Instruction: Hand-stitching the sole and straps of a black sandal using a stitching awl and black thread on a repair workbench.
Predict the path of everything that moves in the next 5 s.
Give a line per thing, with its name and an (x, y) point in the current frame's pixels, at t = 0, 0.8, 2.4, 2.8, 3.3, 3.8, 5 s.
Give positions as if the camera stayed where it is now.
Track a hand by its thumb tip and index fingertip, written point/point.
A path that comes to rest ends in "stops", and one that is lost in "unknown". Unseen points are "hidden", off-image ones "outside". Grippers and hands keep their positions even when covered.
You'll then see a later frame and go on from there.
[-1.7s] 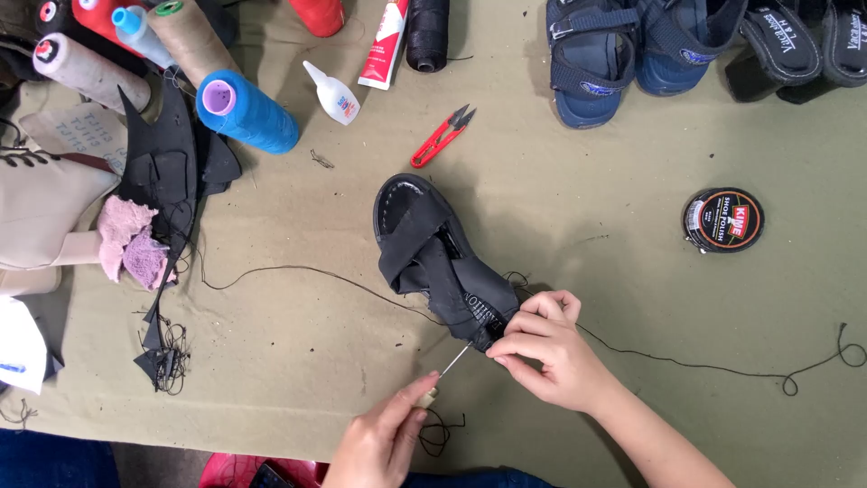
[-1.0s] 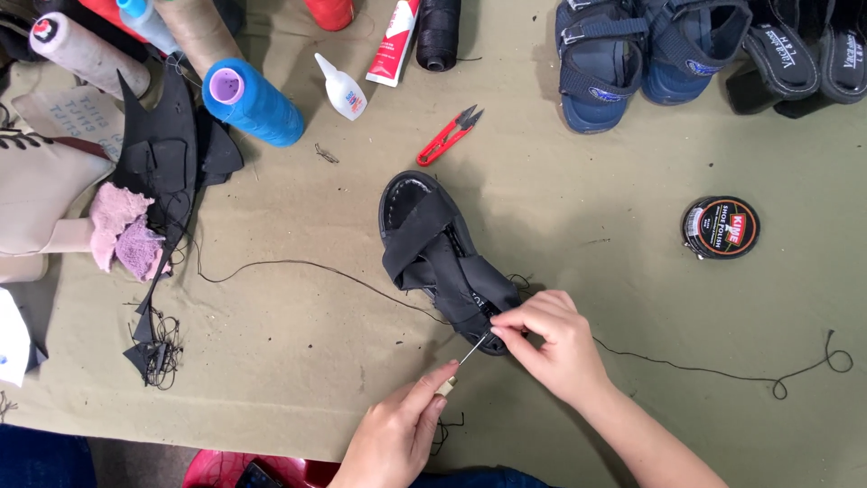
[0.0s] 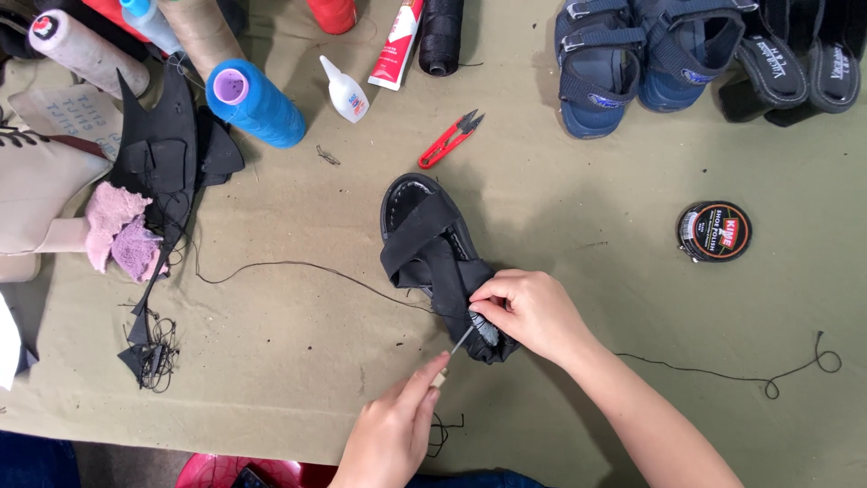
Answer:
black cross-strap sandal: (444, 266) (444, 266) (459, 270) (459, 270) (461, 288) (433, 311) (439, 306)
wooden-handled stitching awl: (439, 377) (440, 369) (244, 394) (326, 262) (335, 271) stops
long black thread: (671, 365) (671, 365) (671, 365) (710, 373) (714, 368) (669, 350) (650, 355)
left hand: (432, 397)/(443, 357) (437, 389)/(442, 349) (238, 426)/(252, 378) (328, 278)/(324, 237) (509, 252)/(486, 264) (478, 292)/(457, 303) (476, 289)/(453, 303)
right hand: (475, 304)/(475, 307) (474, 303)/(476, 307) (556, 300)/(551, 272) (541, 301)/(536, 289) (552, 325)/(564, 337) (613, 281)/(615, 304) (823, 347)/(812, 372)

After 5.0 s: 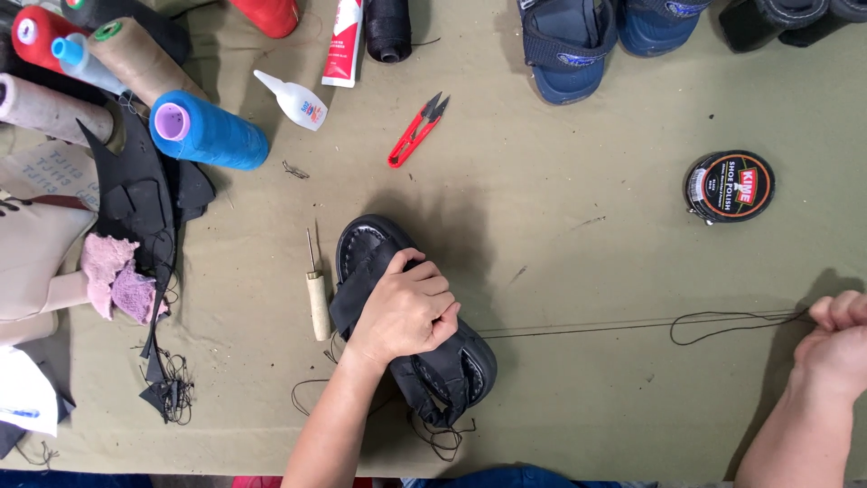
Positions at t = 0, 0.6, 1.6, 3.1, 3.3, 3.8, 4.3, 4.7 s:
black cross-strap sandal: (417, 323) (431, 328) (409, 295) (381, 271) (385, 263) (412, 241) (423, 234) (429, 233)
long black thread: (677, 323) (707, 266) (695, 272) stops
left hand: (455, 298)/(434, 315) (419, 304)/(414, 273) (402, 362)/(372, 325) (427, 342)/(419, 331) (421, 335)/(419, 321) (423, 329)/(423, 325) (403, 324)/(425, 317) (401, 332)/(425, 314)
right hand: outside/(864, 332) (577, 326)/(562, 313) (478, 355)/(469, 350) (441, 357)/(445, 330) (453, 346)/(460, 321) (474, 335)/(491, 302) (479, 325)/(498, 297) (484, 325)/(503, 298)

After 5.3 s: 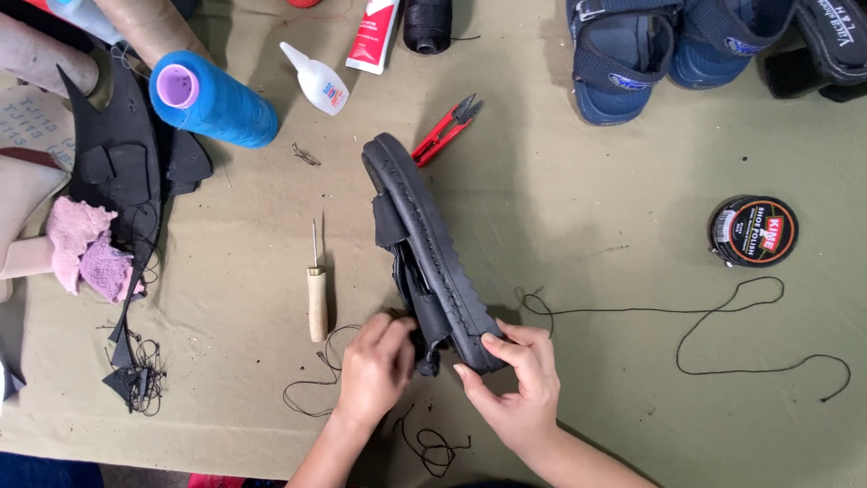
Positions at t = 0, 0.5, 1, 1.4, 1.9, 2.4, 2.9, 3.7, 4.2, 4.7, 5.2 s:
black cross-strap sandal: (427, 258) (419, 262) (407, 266) (432, 264) (425, 269) (422, 269) (424, 271) stops
long black thread: (700, 312) (698, 313) (696, 314) (698, 313) (697, 315) (689, 314) (676, 325) (661, 307) (668, 307) (676, 305) (675, 307)
left hand: (398, 340)/(411, 326) (370, 315)/(366, 321) (415, 341)/(423, 330) (429, 341)/(430, 349) (412, 330)/(425, 345) (404, 336)/(402, 345) (411, 336)/(407, 346) stops
right hand: (461, 367)/(487, 345) (478, 366)/(503, 381) (513, 344)/(510, 376) (545, 326)/(539, 361) (533, 313)/(533, 359) (514, 317)/(518, 359) (480, 379)/(465, 398) (405, 435)/(394, 445) (469, 435)/(469, 452) (486, 425)/(486, 435) (486, 422)/(481, 433)

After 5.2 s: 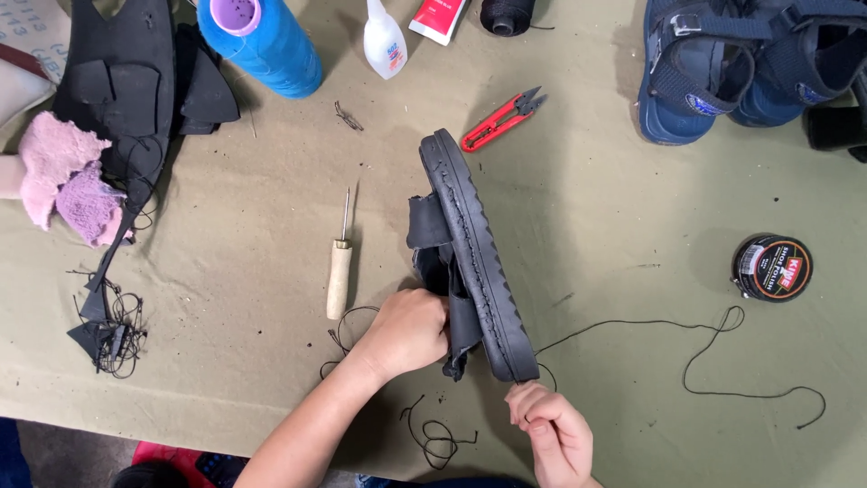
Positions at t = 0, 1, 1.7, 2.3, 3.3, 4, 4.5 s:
long black thread: (691, 327) (701, 330) (711, 327) (696, 324) (703, 329) (714, 333) (713, 335)
left hand: (445, 325)/(438, 336) (442, 347)/(441, 283) (508, 347)/(520, 313) (505, 342)/(516, 311) (504, 345)/(519, 312) stops
right hand: (537, 422)/(525, 431) (537, 428)/(525, 439) (586, 436)/(566, 450) (540, 421)/(527, 425) (535, 415)/(520, 420) (516, 414)/(502, 413) (513, 412)/(502, 416)

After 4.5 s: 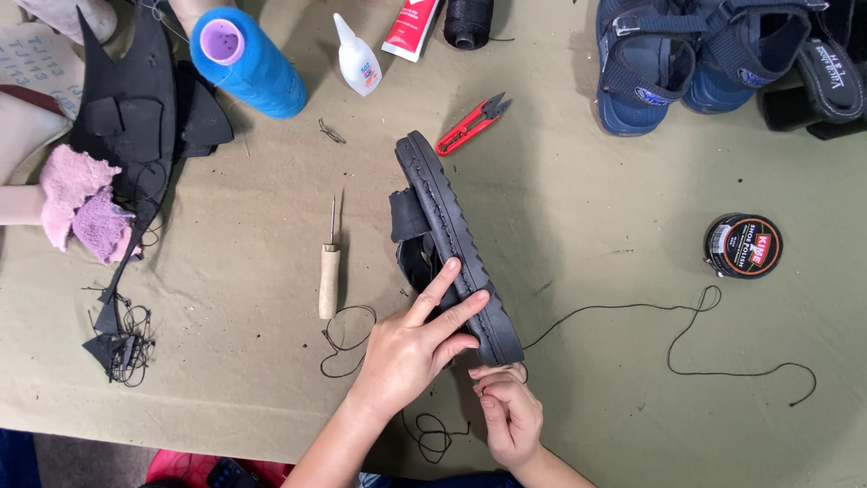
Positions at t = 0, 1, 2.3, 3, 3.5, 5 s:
black cross-strap sandal: (450, 253) (448, 270) (450, 273) (451, 282) (461, 281) (506, 280)
long black thread: (671, 308) (680, 337) (690, 346) (697, 359) (703, 360) (693, 322)
left hand: (476, 334)/(482, 299) (374, 296)/(391, 268) (414, 299)/(420, 251) (450, 319)/(424, 260) (441, 310)/(438, 255) (501, 367)/(490, 287)
right hand: (490, 395)/(482, 400) (488, 405)/(480, 413) (493, 409)/(483, 419) (489, 415)/(480, 422) (486, 422)/(472, 426) (520, 322)/(535, 261)

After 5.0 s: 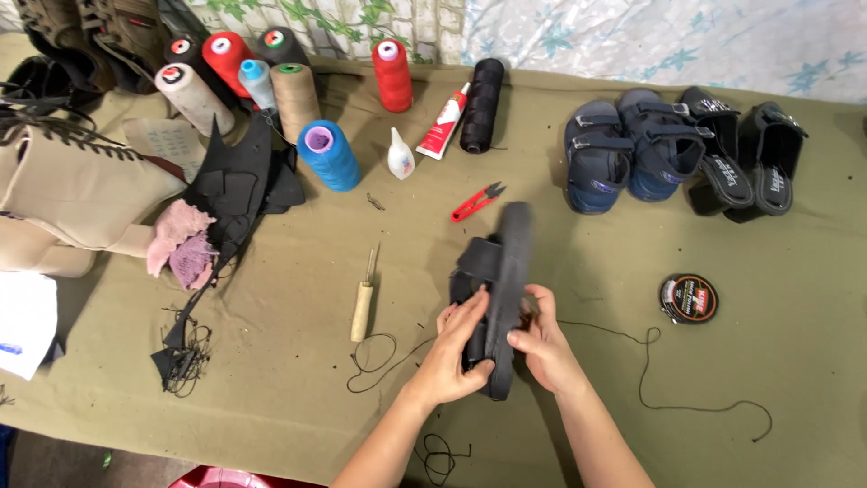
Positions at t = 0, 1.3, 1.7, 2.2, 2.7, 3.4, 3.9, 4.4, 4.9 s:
black cross-strap sandal: (499, 298) (537, 304) (494, 306) (497, 309) (503, 309) (514, 317) (516, 307) (495, 301) (504, 303)
wooden-handled stitching awl: (363, 298) (363, 298) (363, 298) (363, 298) (363, 298) (492, 288) (490, 248) (398, 318) (454, 434)
long black thread: (637, 339) (637, 339) (646, 341) (654, 388) (671, 380) stops
left hand: (495, 360)/(487, 297) (521, 391)/(505, 356) (524, 392)/(518, 351) (503, 326)/(488, 322) (444, 319)/(434, 295) (510, 298)/(511, 275) (507, 256)/(481, 260) (430, 309)/(417, 284) (470, 433)/(457, 426)
right hand: (510, 334)/(521, 292) (549, 336)/(536, 320) (543, 377)/(528, 358) (834, 458)/(845, 443) (534, 407)/(557, 378) (489, 398)/(534, 372) (519, 379)/(551, 349) (494, 387)/(518, 349) (512, 388)/(530, 355)

